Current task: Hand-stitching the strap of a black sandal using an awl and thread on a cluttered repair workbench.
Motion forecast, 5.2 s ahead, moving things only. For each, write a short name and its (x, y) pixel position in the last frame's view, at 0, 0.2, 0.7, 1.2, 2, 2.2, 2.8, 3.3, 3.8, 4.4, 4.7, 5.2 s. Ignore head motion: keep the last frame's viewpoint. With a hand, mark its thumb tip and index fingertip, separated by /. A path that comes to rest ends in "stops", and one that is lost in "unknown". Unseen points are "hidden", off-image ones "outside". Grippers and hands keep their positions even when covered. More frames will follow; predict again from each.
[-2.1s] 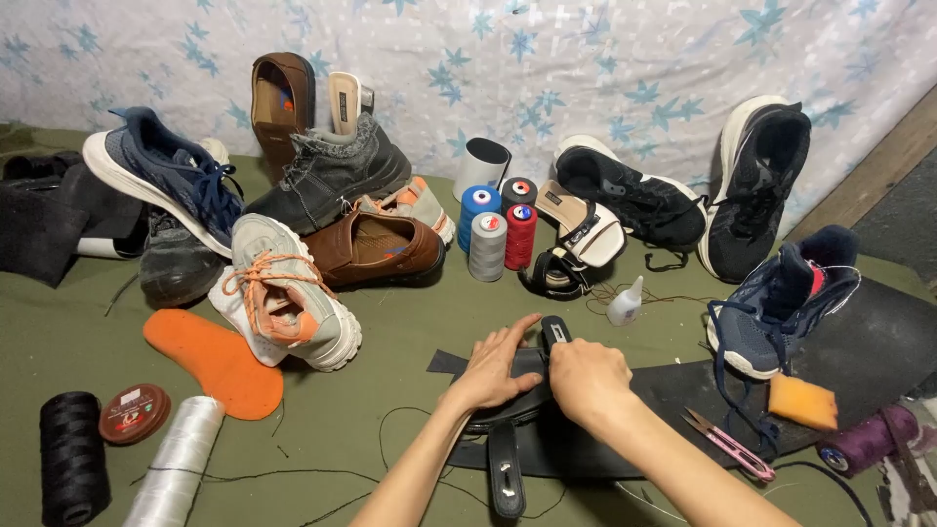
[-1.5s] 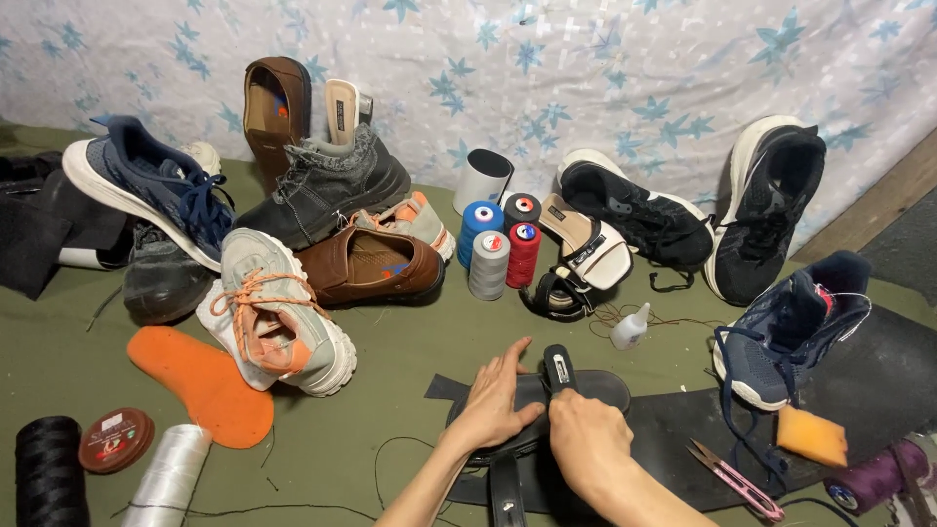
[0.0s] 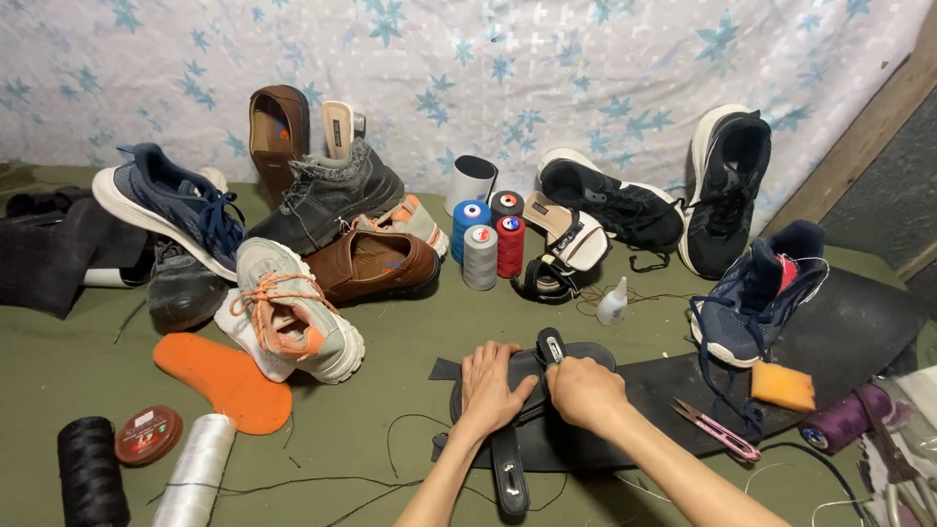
black sandal: (534, 381) (530, 378) (534, 377) (532, 375) (530, 377) (534, 377) (570, 381) (559, 372) (553, 372) (542, 363) (542, 363) (552, 370)
awl with wooden handle: hidden (551, 371) (555, 368) (551, 369) (553, 377) (560, 383) (584, 429) (571, 409) (570, 407) (568, 404) (571, 405) (573, 410)
left hand: (533, 381)/(520, 356) (531, 377)/(518, 352) (532, 376)/(518, 354) (532, 376)/(518, 354) (532, 378)/(518, 352) (536, 378)/(520, 349) (546, 393)/(551, 365) (526, 396)/(535, 366) (530, 404)/(532, 372) (528, 388)/(520, 363) (536, 377)/(519, 358) (547, 383)/(526, 366)
right hand: (555, 374)/(572, 387) (553, 391)/(562, 388) (555, 364)/(565, 382) (551, 372)/(553, 398) (551, 385)/(567, 396) (555, 393)/(575, 401) (576, 443)/(583, 427) (573, 415)/(561, 400) (557, 405)/(558, 395) (570, 416)/(555, 406) (559, 408)/(555, 409) (550, 419)/(577, 423)

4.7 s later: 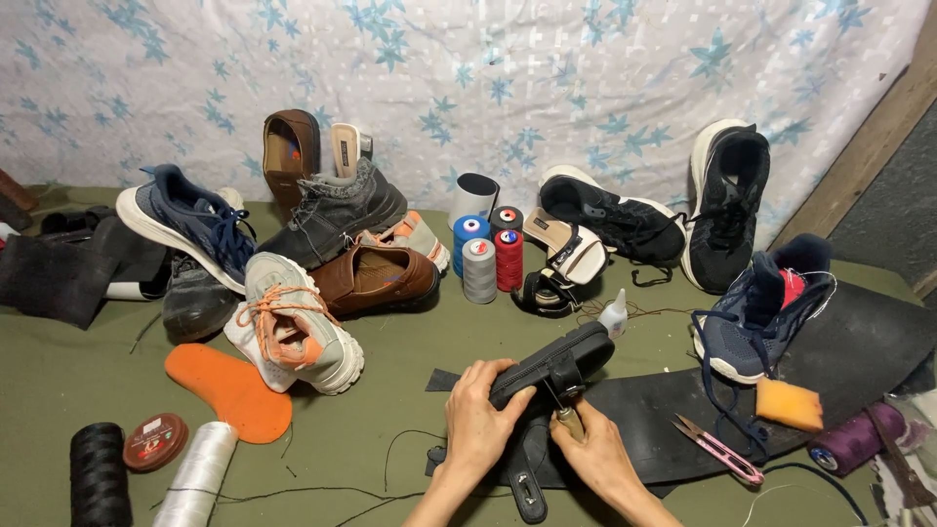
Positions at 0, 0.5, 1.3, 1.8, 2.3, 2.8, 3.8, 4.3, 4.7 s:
awl with wooden handle: (568, 419) (571, 425) (563, 417) (560, 411) (557, 405) (554, 399) (543, 376) stops
left hand: (530, 389)/(514, 369) (540, 394)/(521, 377) (514, 393)/(501, 378) (531, 414)/(513, 397) (535, 415)/(515, 398) (507, 359)/(496, 348) (511, 362)/(513, 353) stops
right hand: (556, 421)/(553, 422) (548, 433)/(575, 437) (552, 429)/(556, 423) (581, 422)/(566, 411) (570, 419)/(562, 397) (547, 407)/(552, 398) (542, 385)/(559, 385) (555, 403)/(557, 394) (563, 405)/(557, 395)

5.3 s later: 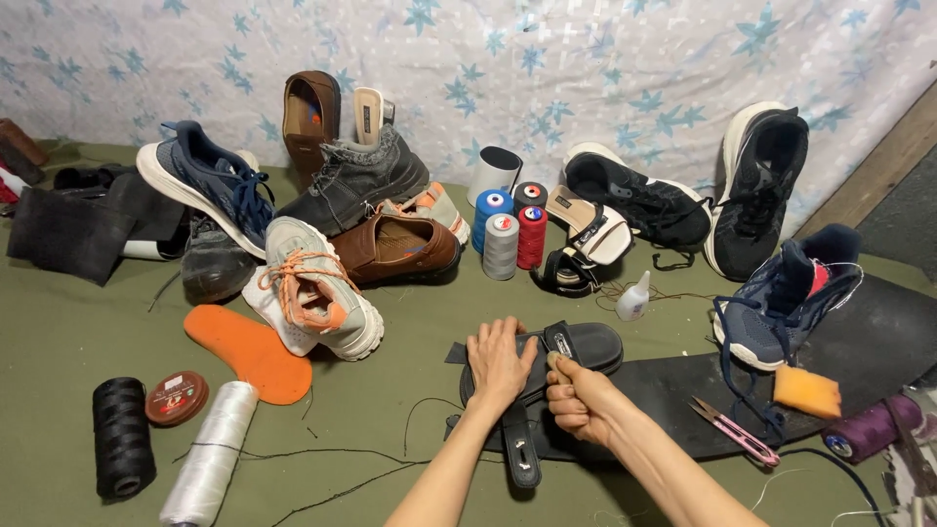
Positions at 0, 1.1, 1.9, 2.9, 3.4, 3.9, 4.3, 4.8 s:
black sandal: (540, 360) (541, 364) (540, 366) (543, 403) (545, 398) (521, 314) (560, 346) (602, 429)
awl with wooden handle: (555, 363) (560, 377) (621, 405) (641, 311) (648, 317) (652, 376) (712, 363) (739, 350)
left hand: (534, 337)/(520, 335) (535, 340)/(519, 339) (520, 332)/(516, 327) (550, 377)/(542, 373) (547, 371)/(536, 366) (497, 324)/(480, 320) (569, 369)/(529, 352) (498, 327)/(526, 347)
right hand: (557, 356)/(558, 379) (565, 372)/(556, 394) (615, 415)/(632, 444) (610, 338)/(630, 335) (619, 340)/(636, 340) (619, 397)/(644, 413) (652, 371)/(682, 378) (701, 375)/(704, 348)

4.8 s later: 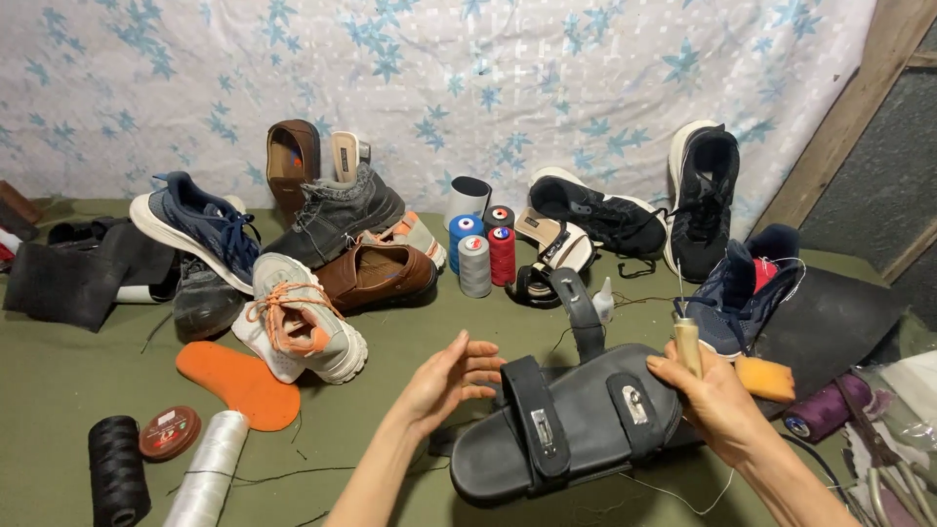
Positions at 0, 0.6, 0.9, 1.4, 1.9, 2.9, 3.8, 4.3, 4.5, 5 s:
black sandal: (572, 423) (534, 391) (527, 387) (523, 382) (517, 381) (522, 363) (515, 354) (514, 353) (515, 355) (517, 362)
awl with wooden handle: (687, 338) (643, 355) (623, 355) (613, 349) (599, 353) (561, 418) (539, 388) (536, 388) (535, 389) (543, 406)
left hand: (468, 334)/(496, 351) (473, 354)/(482, 334) (461, 358)/(476, 353) (457, 408)/(486, 413) (512, 428)/(480, 414) (496, 388)/(498, 357) (493, 376)/(496, 351) (493, 375)/(496, 351) (493, 378)/(496, 351) (497, 393)/(499, 356)
right hand: (653, 363)/(659, 341) (610, 369)/(627, 378) (594, 364)/(609, 375) (589, 358)/(600, 364) (581, 361)/(588, 355) (559, 428)/(576, 436) (537, 396)/(559, 410) (534, 392)/(555, 411) (533, 391)/(553, 410) (541, 394)/(540, 426)

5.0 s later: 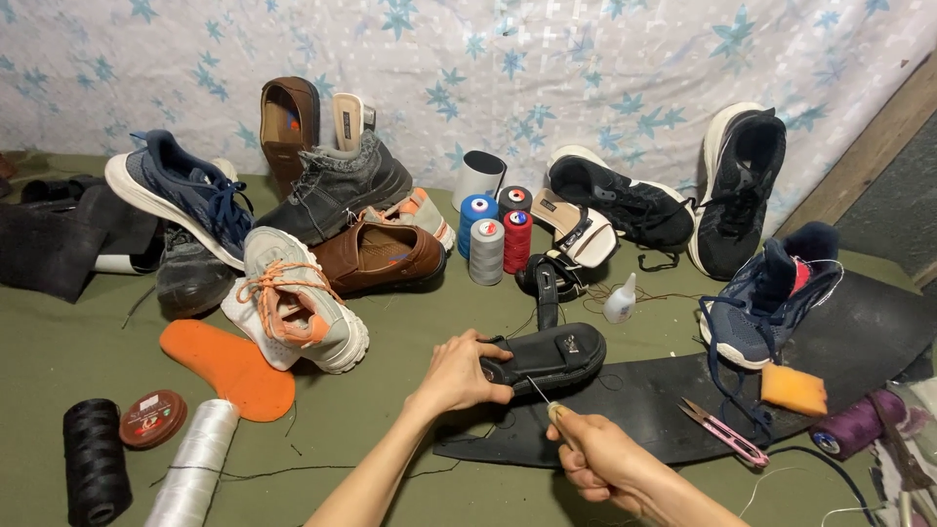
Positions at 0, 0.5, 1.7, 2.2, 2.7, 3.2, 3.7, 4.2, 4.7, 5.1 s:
awl with wooden handle: (558, 416) (556, 418) (556, 450) (555, 447) (560, 427) (545, 393) (539, 387) (539, 386) (541, 384) (541, 392)
left hand: (507, 399)/(509, 356) (506, 396)/(508, 357) (513, 424)/(512, 378) (515, 425)/(514, 361) (505, 414)/(514, 373) (505, 392)/(503, 358) (503, 390)/(498, 362) (506, 391)/(500, 358) (511, 394)/(504, 363) (510, 397)/(503, 366)
right hand: (556, 403)/(554, 437) (554, 424)/(567, 445) (551, 451)/(552, 471) (553, 446)/(548, 468) (555, 429)/(564, 437) (545, 400)/(548, 396) (538, 397)/(548, 412) (544, 400)/(553, 402) (540, 376)/(536, 396) (549, 405)/(556, 402)

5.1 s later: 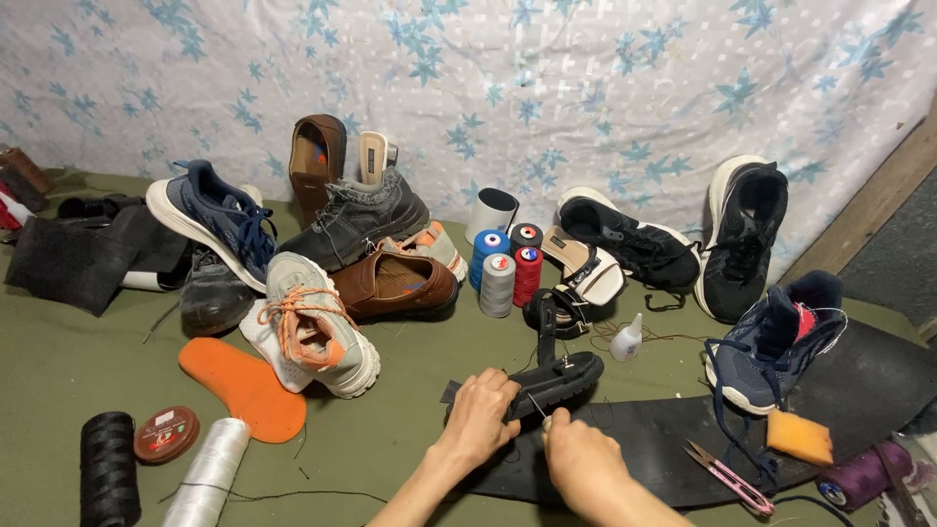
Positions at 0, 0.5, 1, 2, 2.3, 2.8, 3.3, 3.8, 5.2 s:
black sandal: (534, 389) (532, 410) (535, 413) (537, 414) (531, 396) (530, 385) (528, 378) (530, 379) (537, 405)
awl with wooden handle: (548, 425) (560, 471) (561, 484) (554, 478) (564, 433) (553, 408) (543, 402) (547, 401) (553, 474)
left hand: (517, 428)/(511, 397) (511, 433)/(524, 416) (517, 432)/(527, 423) (519, 458)/(525, 427) (519, 433)/(517, 402) (520, 419)/(512, 394) (521, 414)/(512, 392) (527, 419)/(515, 396) (530, 449)/(527, 425)
right hand: (556, 438)/(562, 435) (552, 480)/(571, 487) (555, 495)/(572, 497) (542, 477)/(556, 500) (561, 430)/(571, 416) (549, 406)/(564, 437) (567, 420)/(573, 405) (563, 417)/(564, 433) (540, 479)/(553, 483)

